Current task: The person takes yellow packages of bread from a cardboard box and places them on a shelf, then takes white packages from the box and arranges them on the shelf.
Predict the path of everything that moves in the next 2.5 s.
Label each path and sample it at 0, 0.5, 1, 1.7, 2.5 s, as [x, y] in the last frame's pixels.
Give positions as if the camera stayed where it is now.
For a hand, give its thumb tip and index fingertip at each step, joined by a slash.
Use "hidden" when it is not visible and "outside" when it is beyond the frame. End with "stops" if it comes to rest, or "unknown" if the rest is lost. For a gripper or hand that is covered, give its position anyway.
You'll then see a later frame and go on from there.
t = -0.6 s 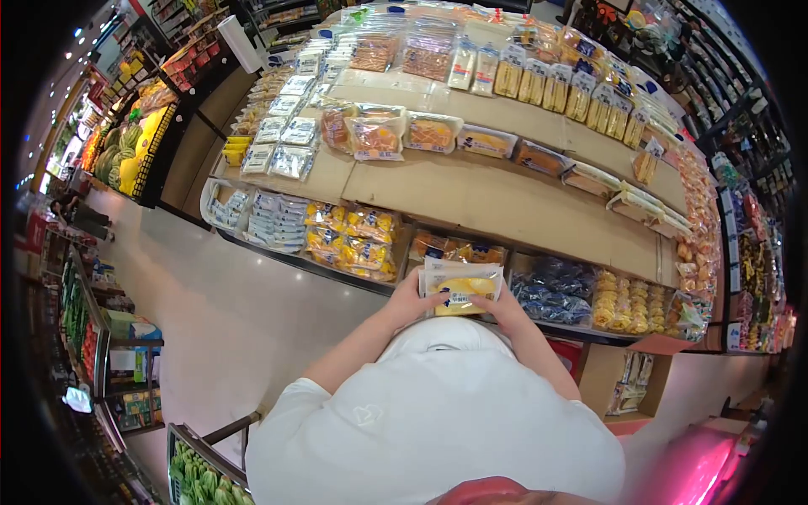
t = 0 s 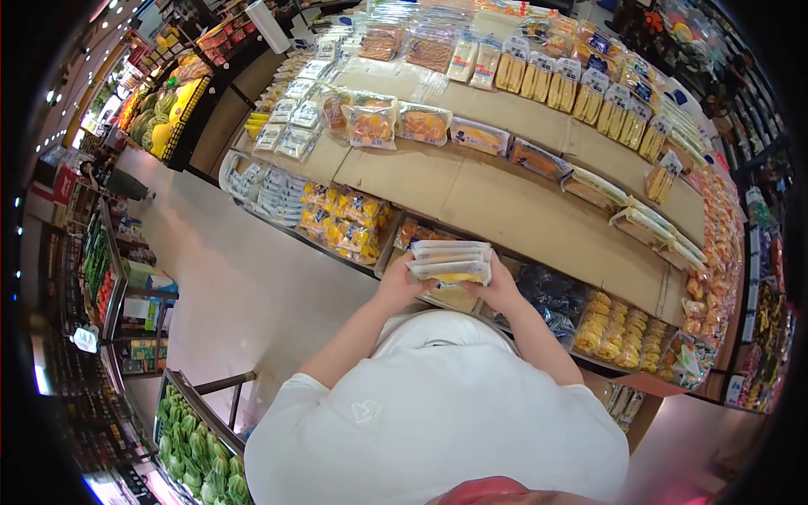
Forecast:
stack of yellow bread packages: [451, 263] [470, 160] [471, 151] [468, 144] [464, 150]
left hand: [435, 285]/[429, 255] [452, 169]/[448, 143] [453, 156]/[446, 138] [468, 164]/[473, 165] [402, 269]/[409, 274]
right hand: [463, 285]/[475, 249] [474, 180]/[489, 158] [482, 168]/[501, 157] [484, 166]/[495, 170] [498, 254]/[493, 251]

